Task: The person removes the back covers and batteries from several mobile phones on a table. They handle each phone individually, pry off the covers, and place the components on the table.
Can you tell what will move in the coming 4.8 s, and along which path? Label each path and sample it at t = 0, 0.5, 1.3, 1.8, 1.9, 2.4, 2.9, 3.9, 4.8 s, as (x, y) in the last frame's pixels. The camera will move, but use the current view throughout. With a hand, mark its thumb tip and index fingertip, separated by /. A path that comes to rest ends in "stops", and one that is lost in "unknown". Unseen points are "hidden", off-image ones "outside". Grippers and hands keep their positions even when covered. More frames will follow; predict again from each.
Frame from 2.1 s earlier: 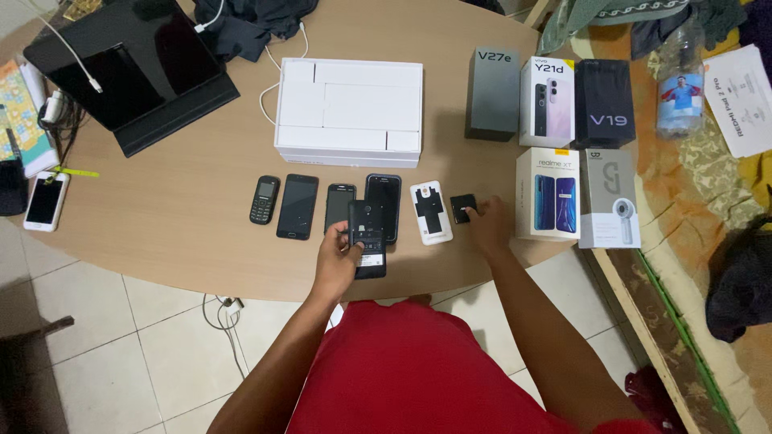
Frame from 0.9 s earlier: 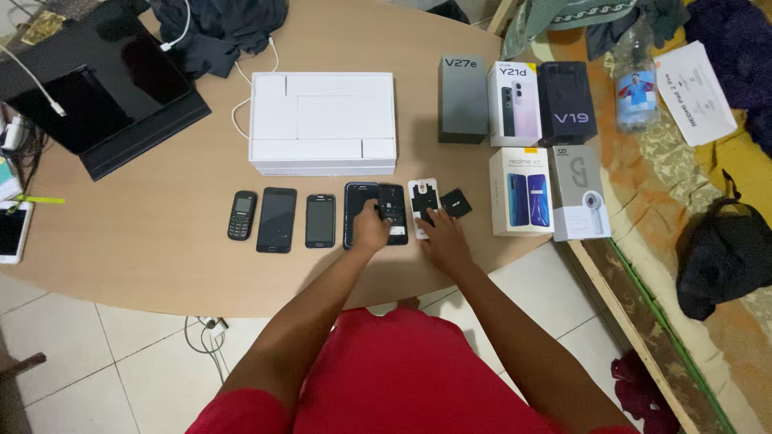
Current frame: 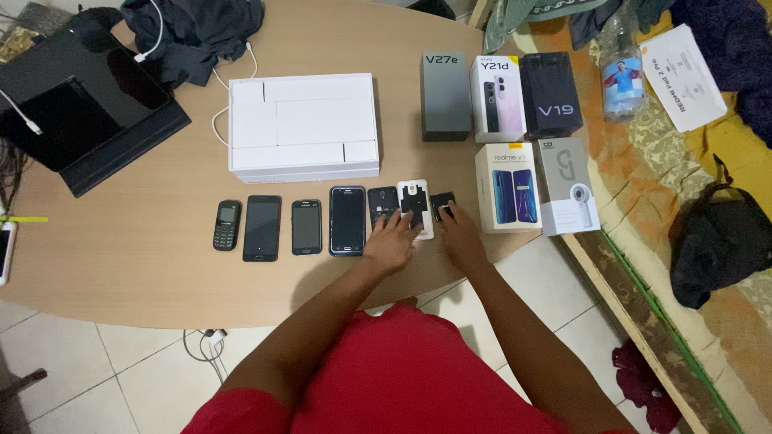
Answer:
black phone with exposed back: (384, 211) (378, 215) (374, 245) stops
white back cover with black patch: (415, 209) (414, 216) (407, 245) stops
blue phone case with white ring: (346, 219) (346, 219) (346, 219) (356, 239) (355, 245) (325, 177) (303, 172) (316, 190) (276, 204)
large Samsung phone with silver body: (346, 219) (346, 219) (346, 219) (355, 238) (354, 244) (327, 176) (303, 172) (313, 197) (318, 169)
left hand: (412, 246)/(419, 225) (412, 250)/(417, 228) (351, 269)/(352, 246) (357, 262)/(331, 244) (360, 259)/(352, 245) (304, 238)/(307, 187) (242, 228)/(331, 186) (271, 236)/(328, 198) (260, 258)/(284, 183)
right hand: (441, 229)/(441, 209) (441, 229)/(442, 206) (376, 268)/(369, 249) (372, 257)/(382, 238) (374, 257)/(378, 240) (371, 237)/(383, 165) (337, 250)/(341, 180) (333, 307)/(286, 280) (345, 247)/(354, 257)

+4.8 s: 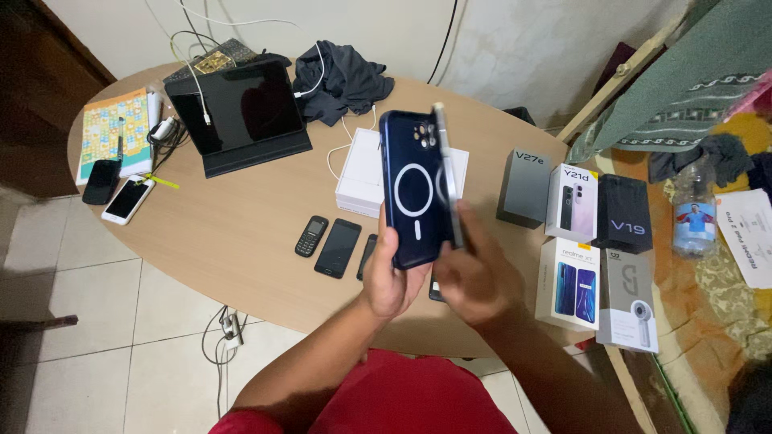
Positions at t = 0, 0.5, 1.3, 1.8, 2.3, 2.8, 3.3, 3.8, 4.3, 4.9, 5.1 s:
blue phone case with white ring: (414, 189) (393, 186) (379, 201) (346, 214) (284, 214) (257, 203) (265, 202) stops
large Samsung phone with silver body: (448, 176) (467, 185) (464, 204) (426, 211) (379, 234) (384, 236) (397, 227) (442, 249) (460, 269) (460, 277) (458, 276)
black Samsung back cover: hidden (467, 185) hidden hidden hidden hidden hidden (443, 249) (465, 271) (464, 279) (463, 279)
left hand: (386, 226)/(409, 185) (350, 220)/(408, 194) (332, 232)/(400, 208) (310, 238)/(345, 223) (263, 225)/(266, 210) (264, 217)/(243, 196) (374, 251)/(374, 213) (405, 250)/(450, 250) (435, 261)/(477, 259) (437, 262)/(471, 276) (438, 264)/(468, 276)
right hand: (440, 244)/(448, 251) (479, 244)/(514, 191) (483, 233)/(455, 216) (433, 245)/(424, 227) (388, 260)/(381, 247) (387, 259)/(384, 244) (394, 260)/(400, 239) (444, 276)/(460, 234) (476, 267)/(479, 216) (477, 283)/(471, 223) (476, 279)/(477, 226)

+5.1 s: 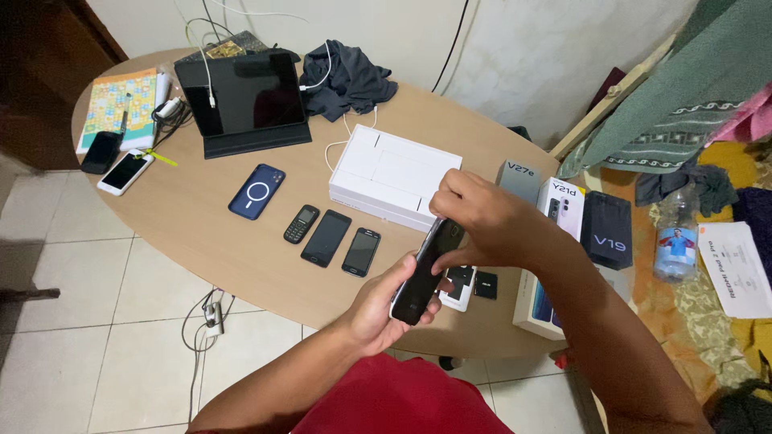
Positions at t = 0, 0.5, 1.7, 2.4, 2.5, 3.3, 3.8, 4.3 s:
large Samsung phone with silver body: (425, 268) (389, 241) (417, 237) (389, 241) (393, 241) (390, 229) (387, 255) (392, 256)
black Samsung back cover: (428, 270) (400, 245) hidden (430, 247) (438, 243) (458, 232) (474, 267) (486, 285)
left hand: (406, 255)/(435, 270) (363, 241)/(418, 237) (423, 268)/(402, 219) (372, 237)/(393, 224) (376, 243)/(393, 224) (382, 229)/(392, 208) (382, 251)/(383, 240) (399, 276)/(389, 237)
right hand: (441, 271)/(444, 218) (422, 232)/(425, 185) (431, 253)/(425, 230) (436, 262)/(428, 245) (436, 262)/(431, 244) (460, 260)/(459, 233) (477, 288)/(478, 272) (486, 306)/(488, 289)

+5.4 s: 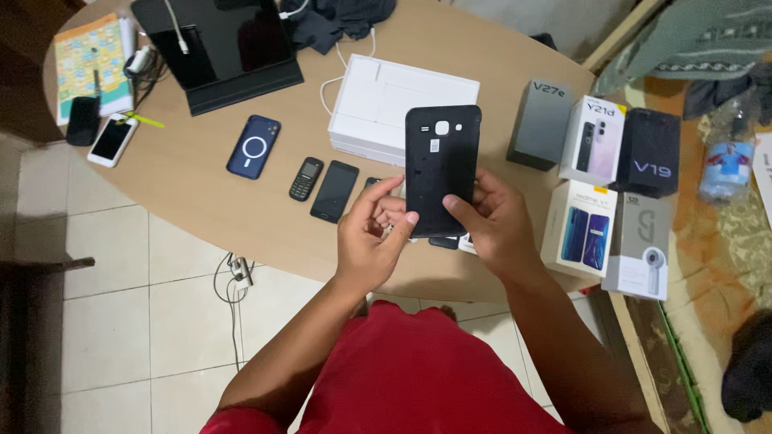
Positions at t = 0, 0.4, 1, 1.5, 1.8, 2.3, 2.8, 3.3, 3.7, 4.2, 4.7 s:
black Samsung back cover: (440, 171) (377, 180) (468, 286) (494, 304) (496, 315) (451, 302) stops
small dark Samsung phone: (370, 187) (370, 187) (370, 187) (370, 187) (370, 187) (383, 205) (382, 202) (344, 207) (336, 238) (365, 224) (401, 224)
left hand: (412, 216)/(400, 177) (395, 229)/(394, 205) (436, 301)/(446, 288) (447, 314)/(447, 277) (446, 315)/(441, 278) (397, 238)/(380, 209) (378, 218)/(371, 191) (303, 226)/(346, 184) (288, 271)/(336, 205) (315, 227)/(382, 214) (417, 268)/(377, 209)
right hand: (448, 202)/(446, 177) (418, 246)/(444, 192) (447, 323)/(464, 292) (466, 318)/(466, 290) (471, 321)/(475, 292) (429, 292)/(434, 287) (425, 264)/(418, 267) (436, 218)/(426, 234) (443, 228)/(432, 252) (390, 221)/(395, 152) (411, 243)/(397, 160)

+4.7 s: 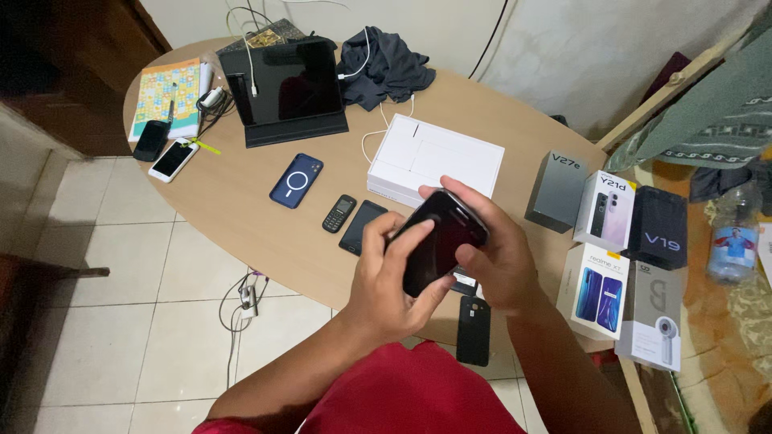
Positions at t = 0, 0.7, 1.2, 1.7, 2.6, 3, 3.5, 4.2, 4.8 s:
small dark Samsung phone: (439, 241) (416, 245) (420, 234) (414, 224) (439, 209) (417, 229) (417, 242) (412, 238) (438, 253)
left hand: (451, 281)/(425, 221) (402, 257)/(403, 254) (409, 241)/(435, 229) (405, 230)/(427, 217) (452, 269)/(398, 199) (424, 252)/(404, 186) (414, 260)/(403, 198) (403, 244)/(391, 192) (429, 256)/(427, 240)
right hand: (457, 248)/(448, 181) (451, 253)/(439, 234) (429, 233)/(445, 179) (417, 278)/(426, 199) (446, 216)/(453, 187) (423, 248)/(433, 200) (425, 255)/(431, 207) (434, 299)/(434, 251) (438, 269)/(454, 225)

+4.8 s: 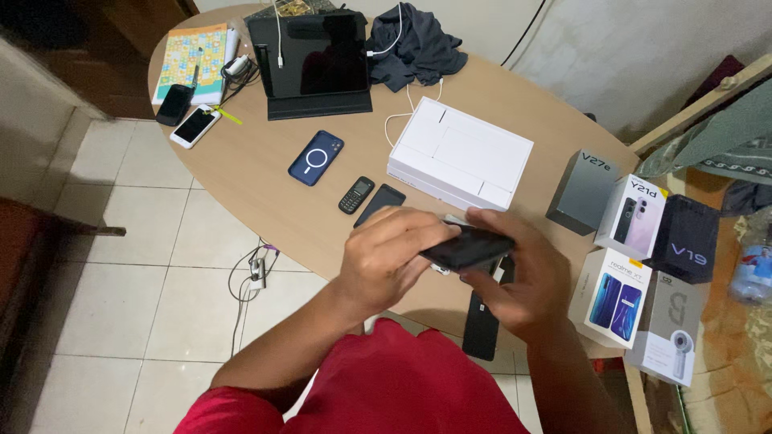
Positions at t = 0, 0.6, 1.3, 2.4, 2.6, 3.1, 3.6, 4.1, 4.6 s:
small dark Samsung phone: (461, 247) (434, 244) (419, 246) (416, 252) (420, 261) (428, 224) (428, 232) (424, 229) (422, 244)
left hand: (453, 250)/(453, 232) (420, 252)/(403, 224) (414, 250)/(375, 215) (445, 276)/(437, 202) (452, 285)/(443, 208) (414, 274)/(430, 182) (421, 269)/(437, 187) (428, 226)/(442, 191) (425, 211)/(444, 228)
right hand: (460, 263)/(482, 219) (449, 237)/(462, 225) (443, 259)/(458, 229) (431, 303)/(460, 276) (429, 306)/(458, 279) (444, 221)/(454, 163) (440, 238)/(480, 184) (439, 237)/(455, 191) (438, 241)/(444, 198)

